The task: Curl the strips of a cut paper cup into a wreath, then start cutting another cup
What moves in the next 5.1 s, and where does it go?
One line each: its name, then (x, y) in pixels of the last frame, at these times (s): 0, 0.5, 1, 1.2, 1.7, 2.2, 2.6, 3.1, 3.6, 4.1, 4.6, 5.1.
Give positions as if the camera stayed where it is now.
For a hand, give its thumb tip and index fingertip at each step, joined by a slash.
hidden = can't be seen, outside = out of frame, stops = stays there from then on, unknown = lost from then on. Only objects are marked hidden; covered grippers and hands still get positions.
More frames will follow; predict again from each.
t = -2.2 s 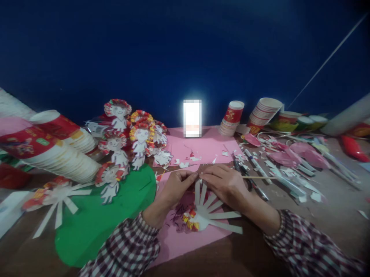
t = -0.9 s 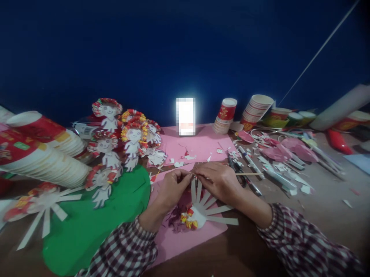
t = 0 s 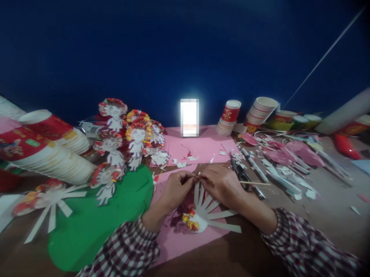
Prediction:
cut paper cup with fanned and curled strips: (200, 219) (199, 218) (199, 216) (199, 216) (199, 216) (199, 217) (200, 216) (201, 214) (200, 212) stops

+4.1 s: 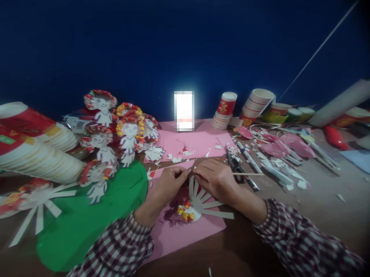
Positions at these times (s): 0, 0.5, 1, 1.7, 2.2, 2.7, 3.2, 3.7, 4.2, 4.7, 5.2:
cut paper cup with fanned and curled strips: (195, 207) (195, 206) (196, 205) (195, 202) (195, 204) (195, 202) (195, 200) (194, 196) stops
left hand: (192, 170)/(191, 179) (193, 172)/(193, 176) (194, 175)/(193, 169) (192, 170)/(193, 177) (194, 171)/(192, 179) (194, 173)/(193, 176) (194, 173)/(191, 166) (192, 171)/(194, 175) (192, 170)/(188, 182) (194, 172)/(193, 176) (194, 175)/(195, 174)

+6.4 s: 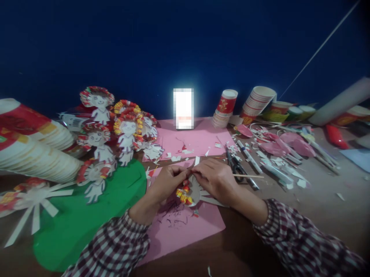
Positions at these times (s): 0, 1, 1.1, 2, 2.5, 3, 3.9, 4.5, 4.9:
cut paper cup with fanned and curled strips: (194, 193) (193, 192) (193, 192) (193, 192) (192, 190) (191, 188) (192, 186) (191, 187) (189, 185)
left hand: (194, 171)/(189, 180) (192, 167)/(189, 180) (193, 167)/(189, 180) (193, 173)/(190, 182) (193, 172)/(191, 178) (193, 174)/(191, 173) (192, 171)/(194, 169) (191, 172)/(189, 181) (190, 172)/(189, 177)

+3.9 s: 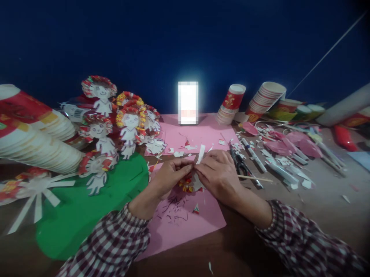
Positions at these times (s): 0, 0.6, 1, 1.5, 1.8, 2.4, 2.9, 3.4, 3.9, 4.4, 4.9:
wooden skewer: (240, 176) (239, 174) (238, 175) (238, 174) (240, 170) (237, 167) (237, 166) (237, 170) stops
left hand: (196, 167)/(198, 165) (195, 168)/(192, 177) (194, 168)/(192, 173) (192, 168)/(193, 172) (192, 168)/(194, 170) stops

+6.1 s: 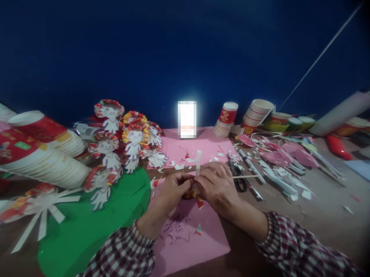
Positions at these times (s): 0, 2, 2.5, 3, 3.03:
cut paper cup with fanned and curled strips: (193, 192) (196, 185) stops
wooden skewer: (234, 177) (219, 177) (221, 175) (204, 177) (203, 177)

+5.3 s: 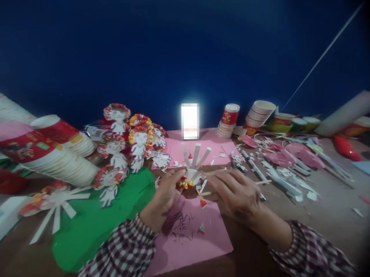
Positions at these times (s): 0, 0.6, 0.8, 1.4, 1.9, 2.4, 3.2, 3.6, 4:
cut paper cup with fanned and curled strips: hidden (193, 176) (193, 176) (191, 173) (196, 173) (198, 176) (198, 182) stops
wooden skewer: (231, 178) (229, 162) (229, 165) (233, 188) (229, 191) (230, 190) (256, 193) (253, 194) (251, 193)
right hand: (214, 184)/(207, 177) (230, 166)/(223, 153) (228, 166)/(221, 161) (213, 184)/(207, 178) (209, 188)/(199, 180) (211, 186)/(204, 188) (208, 186)/(209, 181) stops

